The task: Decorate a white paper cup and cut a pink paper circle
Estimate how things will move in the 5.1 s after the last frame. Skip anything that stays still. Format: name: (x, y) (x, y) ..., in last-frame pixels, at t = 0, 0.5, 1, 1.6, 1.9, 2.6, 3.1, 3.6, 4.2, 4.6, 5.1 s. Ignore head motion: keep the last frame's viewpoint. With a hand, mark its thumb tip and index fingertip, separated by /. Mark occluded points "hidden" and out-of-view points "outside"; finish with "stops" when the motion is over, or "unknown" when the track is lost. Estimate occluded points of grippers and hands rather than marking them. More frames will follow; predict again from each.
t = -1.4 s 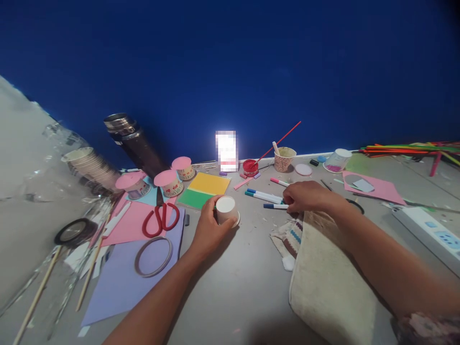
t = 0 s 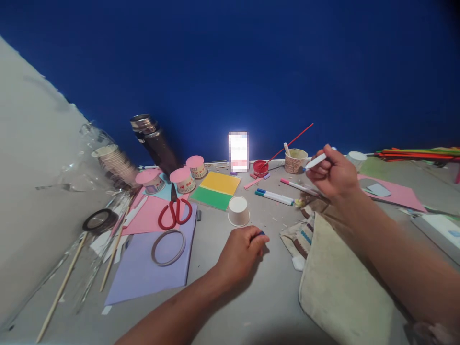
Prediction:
white marker with blue end: (318, 160) (288, 180) (289, 186) (280, 196) (278, 199) (276, 203) (274, 205) (274, 203) (275, 202) stops
blue marker cap: (262, 234) (277, 247) stops
left hand: (268, 236)/(263, 252) (245, 218)/(233, 196) (231, 203)/(240, 196) (237, 208)/(245, 198) (237, 208)/(246, 199) (238, 207)/(247, 202) (237, 208)/(247, 201) (238, 208)/(246, 200) (236, 208)/(248, 200) stops
right hand: (312, 145)/(316, 163) (291, 163)/(292, 175) (281, 182)/(282, 187) (273, 191)/(275, 196) (270, 196)/(274, 200) (269, 200)/(271, 204) (267, 202)/(269, 207) (267, 201)/(269, 205) (268, 199)/(270, 204) (270, 198)/(272, 202) (270, 196)/(273, 201)

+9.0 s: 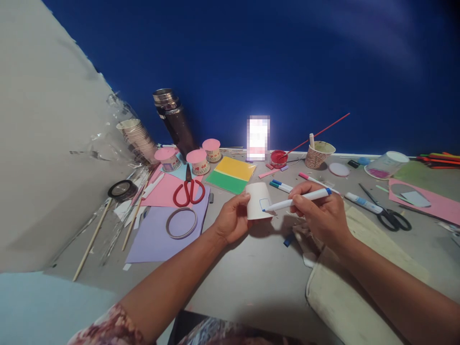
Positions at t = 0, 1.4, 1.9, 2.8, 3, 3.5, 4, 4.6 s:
white marker with blue end: (297, 200) (302, 195) (304, 194) (304, 192) (317, 190) (320, 212) (302, 219) (298, 218)
left hand: (251, 195)/(259, 189) (248, 195)/(263, 189) (249, 196)/(258, 185) (249, 197)/(261, 188) (246, 195)/(263, 191) (255, 198)/(267, 195) stops
right hand: (289, 195)/(290, 203) (295, 188)/(296, 195) (298, 186)/(298, 193) (297, 187)/(296, 191) (307, 183)/(310, 190) (312, 207)/(311, 210) (288, 218)/(288, 215) (285, 217)/(284, 214)

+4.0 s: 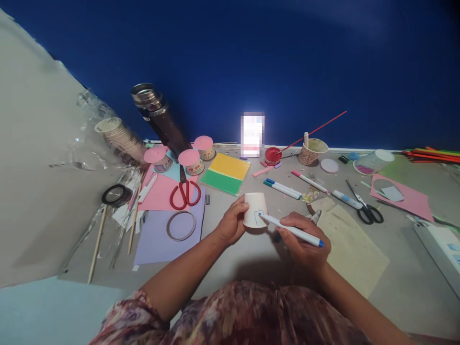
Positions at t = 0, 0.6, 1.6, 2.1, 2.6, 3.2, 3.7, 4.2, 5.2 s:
white paper cup: (255, 211) (256, 212) (252, 204) (270, 204) stops
white marker with blue end: (291, 230) (288, 229) (329, 203) (313, 190) (316, 193) (291, 227) (280, 231) (273, 224) (261, 239)
blue marker cap: (279, 236) (279, 236) (279, 236) (279, 236) (267, 229) (251, 219) (255, 219) (257, 211) hidden
white marker with pink end: (313, 183) (313, 183) (313, 183) (313, 183) (313, 183) (313, 183) (313, 183) (313, 183) (286, 207)
pink marker cap: (295, 173) (295, 173) (295, 173) (295, 173) (295, 173) (295, 173) (295, 173) (295, 173) (262, 206)
left hand: (252, 205)/(259, 200) (252, 207)/(260, 200) (247, 201)/(248, 190) (248, 208)/(244, 193) (282, 237)/(288, 237) (250, 215)/(247, 218) (255, 212)/(250, 217) (259, 206)/(250, 209) (269, 206)/(273, 202)
right hand: (279, 227)/(279, 226) (277, 226)/(275, 225) (321, 198)/(318, 197) (315, 196)/(310, 188) (319, 197)/(313, 192) (292, 229)/(286, 226) (286, 234)/(277, 231) (282, 217)/(273, 217) (298, 208)/(293, 210)

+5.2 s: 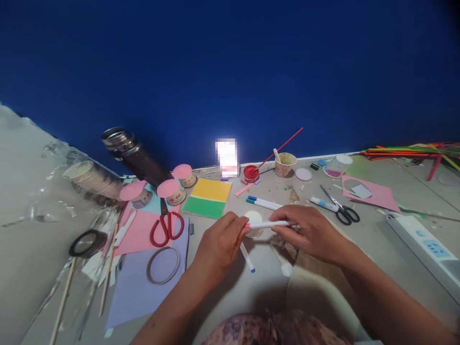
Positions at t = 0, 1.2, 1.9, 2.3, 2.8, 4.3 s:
white paper cup: (253, 219) (252, 223) (238, 238) stops
white marker with pink end: (269, 224) (294, 204) (275, 223) (276, 243) stops
pink marker cap: (247, 226) hidden (231, 213) stops
left hand: (247, 228)/(253, 222) (257, 233)/(249, 208) (222, 212)/(245, 220) (224, 220)/(235, 214) stops
right hand: (275, 225)/(272, 227) (299, 198)/(292, 200) (272, 219)/(266, 222) (263, 245)/(262, 246) (265, 244)/(261, 246) (264, 246)/(258, 249)

